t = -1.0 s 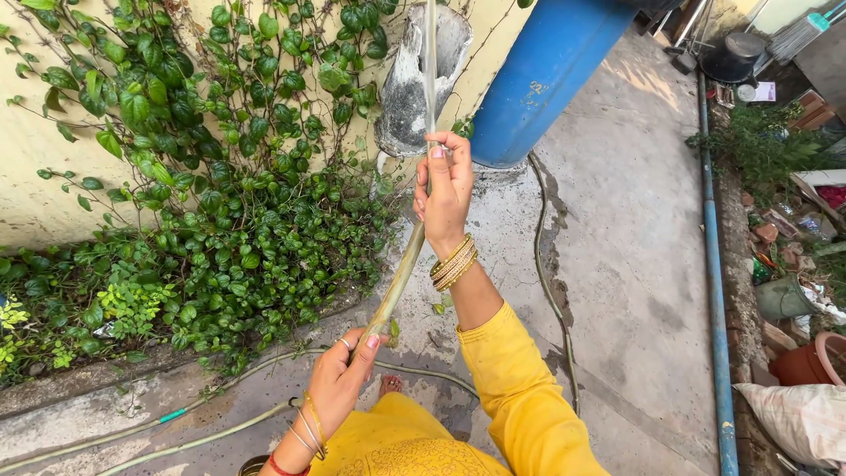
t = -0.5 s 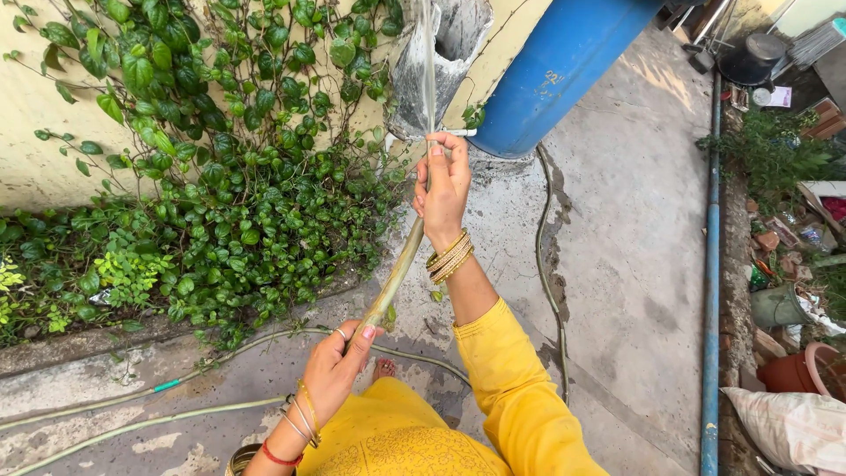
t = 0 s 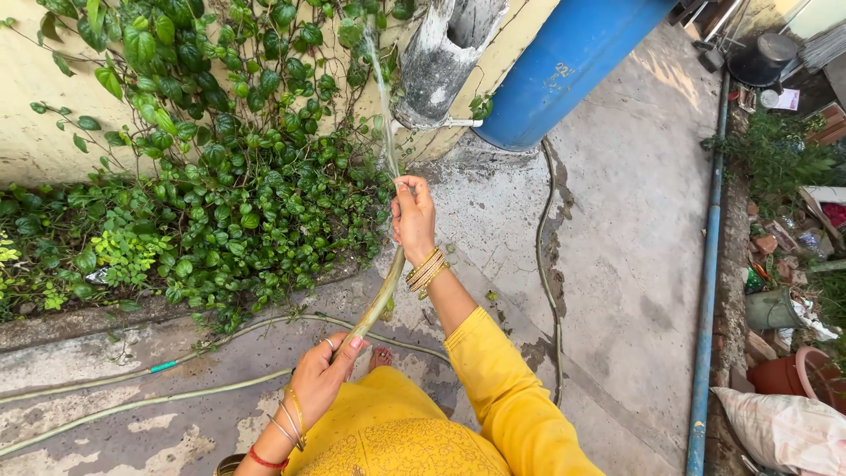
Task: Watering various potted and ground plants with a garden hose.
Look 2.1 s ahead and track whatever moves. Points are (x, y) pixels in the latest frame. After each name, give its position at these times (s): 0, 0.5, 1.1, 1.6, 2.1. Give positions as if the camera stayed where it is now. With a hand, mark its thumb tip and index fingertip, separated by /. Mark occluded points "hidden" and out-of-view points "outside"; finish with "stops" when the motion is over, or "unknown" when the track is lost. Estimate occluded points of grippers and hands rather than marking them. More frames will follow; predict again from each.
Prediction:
pale green garden hose: (387, 287) (361, 318) (334, 349) (309, 345) (362, 350)
left hand: (356, 342)/(365, 350) (333, 370)/(342, 376) (328, 405)/(320, 420) (309, 394)/(309, 426) (341, 386)/(347, 428)
right hand: (401, 186)/(396, 185) (363, 226)/(360, 226) (314, 240)/(309, 240) (269, 239)/(262, 233) (310, 269)/(305, 269)

